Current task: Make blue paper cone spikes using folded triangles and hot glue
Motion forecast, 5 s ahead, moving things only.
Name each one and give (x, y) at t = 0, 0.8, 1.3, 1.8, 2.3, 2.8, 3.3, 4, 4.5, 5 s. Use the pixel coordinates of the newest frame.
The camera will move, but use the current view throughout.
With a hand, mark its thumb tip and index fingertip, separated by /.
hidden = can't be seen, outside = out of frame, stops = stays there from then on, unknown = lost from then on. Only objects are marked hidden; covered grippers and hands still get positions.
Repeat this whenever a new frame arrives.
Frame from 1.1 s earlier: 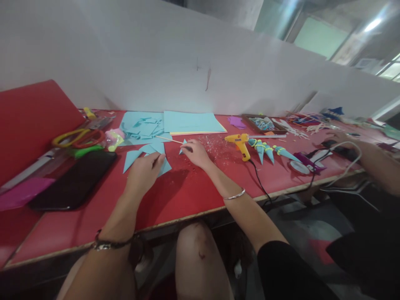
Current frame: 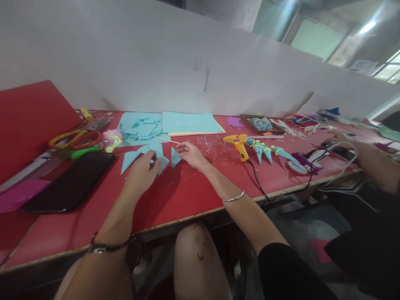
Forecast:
folded blue paper cone: (162, 164) (157, 160) (158, 161) (157, 151) (158, 153) (172, 143) stops
thin wooden stick: (174, 142) (174, 142) (179, 141) (184, 134) (180, 142) (191, 148) (192, 143) (193, 143) (192, 143) (190, 145)
right hand: (178, 155)/(177, 149) (186, 148)/(180, 141) (191, 144)/(186, 144) (189, 133)/(187, 143) (189, 136)/(190, 142) (174, 145)/(176, 150) (172, 145)/(178, 151) (173, 146)/(178, 152) (172, 144)/(176, 150) (172, 148)/(175, 151)

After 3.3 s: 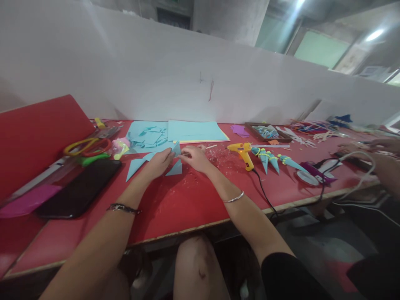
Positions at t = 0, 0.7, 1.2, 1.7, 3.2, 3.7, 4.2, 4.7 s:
thin wooden stick: (196, 151) (197, 151) (197, 151) (194, 153) hidden (194, 156) (197, 160) (200, 158)
left hand: (175, 154)/(169, 160) (176, 157)/(172, 163) (177, 154)/(172, 163) (174, 155)/(168, 162) (170, 147)/(168, 158) (170, 150)/(167, 161) (170, 146)/(166, 159) (170, 146)/(168, 159)

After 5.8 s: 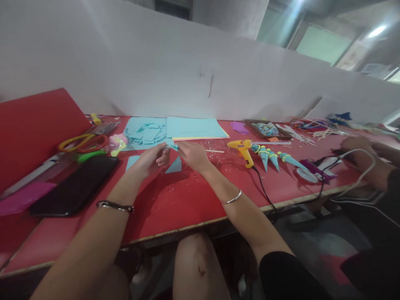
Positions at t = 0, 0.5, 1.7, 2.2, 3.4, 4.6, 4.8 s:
thin wooden stick: (202, 150) (194, 154) (196, 159) (196, 158) hidden hidden hidden
right hand: (175, 149)/(174, 148) (175, 150)/(179, 159) (173, 153)/(168, 147) (175, 148)/(173, 147) (173, 148)/(176, 154) (172, 149)/(175, 156) (172, 150)/(175, 152)

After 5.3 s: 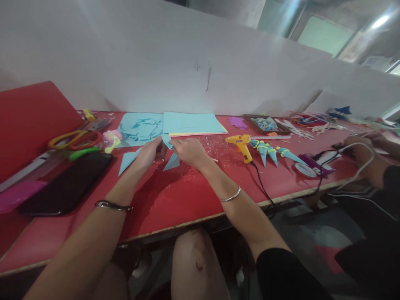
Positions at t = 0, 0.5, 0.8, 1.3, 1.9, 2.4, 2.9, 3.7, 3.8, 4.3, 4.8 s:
left hand: (162, 136)/(161, 151) (165, 136)/(166, 141) (166, 138)/(163, 146) (165, 137)/(164, 147) (165, 138)/(167, 141) (164, 141)/(169, 139) (164, 139)/(162, 149) (163, 138)/(162, 151) (164, 138)/(162, 149) (162, 138)/(157, 153) (165, 137)/(161, 152)
right hand: (173, 146)/(171, 145) (170, 143)/(173, 149) (168, 144)/(173, 155) (170, 147)/(171, 145) (173, 146)/(170, 143) (170, 148)/(169, 143) (169, 143)/(174, 154) (168, 146)/(167, 148) (166, 144)/(166, 151) (167, 148)/(166, 149) (167, 143)/(170, 155)

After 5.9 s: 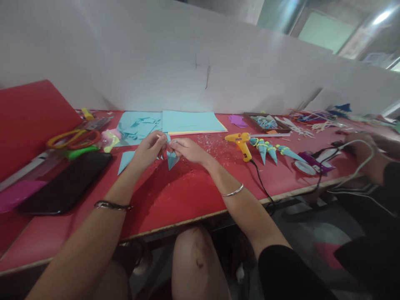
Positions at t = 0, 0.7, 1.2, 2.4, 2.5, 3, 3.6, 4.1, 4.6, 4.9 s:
folded blue paper cone: (169, 142) (170, 143) (169, 143) (170, 142) (171, 141) (182, 142) (179, 148) stops
folded blue paper cone: (172, 159) (172, 159) (172, 159) (172, 159) (172, 159) (173, 156) (170, 144) (170, 141) stops
thin wooden stick: hidden hidden (195, 149) (196, 150) (196, 150) (200, 147) (193, 144) (185, 142) (184, 140) (184, 138)
left hand: (166, 136)/(166, 143) (165, 139)/(160, 150) (165, 139)/(161, 151) (163, 137)/(163, 150) (164, 137)/(164, 149) (175, 163)/(171, 157) (170, 144)/(170, 144) (172, 142)/(173, 138) (171, 137)/(173, 147) (165, 139)/(170, 148)
right hand: (168, 142)/(172, 154) (169, 146)/(171, 151) (169, 147)/(174, 146) (169, 146)/(174, 145) (172, 145)/(175, 142) (184, 144)/(186, 134) (175, 137)/(176, 141) (172, 140)/(175, 143) (174, 137)/(177, 142) (175, 136)/(176, 127)

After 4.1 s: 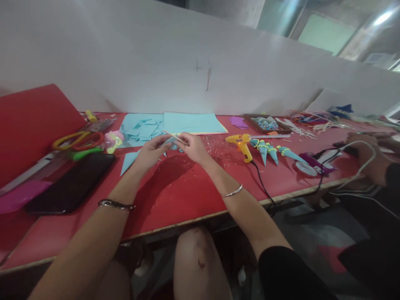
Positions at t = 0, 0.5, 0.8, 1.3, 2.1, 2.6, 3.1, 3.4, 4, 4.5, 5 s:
thin wooden stick: (186, 143) (185, 141) (185, 140) (181, 144) (180, 146) (180, 145) (184, 149) (186, 149) (191, 153) (189, 152) (187, 152)
left hand: (173, 144)/(174, 139) (172, 139)/(174, 148) (166, 140)/(171, 150) (171, 146)/(173, 144) (169, 140)/(169, 152) (170, 143)/(169, 155) (163, 137)/(163, 151) (163, 137)/(163, 151) (165, 139)/(164, 154) (164, 137)/(163, 151) (163, 138)/(160, 150)
right hand: (173, 142)/(175, 145) (175, 139)/(178, 143) (176, 137)/(177, 129) (174, 138)/(174, 134) (169, 144)/(171, 147) (171, 144)/(175, 153) (171, 145)/(177, 153) (171, 145)/(177, 154) (171, 149)/(171, 150) (169, 145)/(171, 152) (168, 147)/(170, 155)

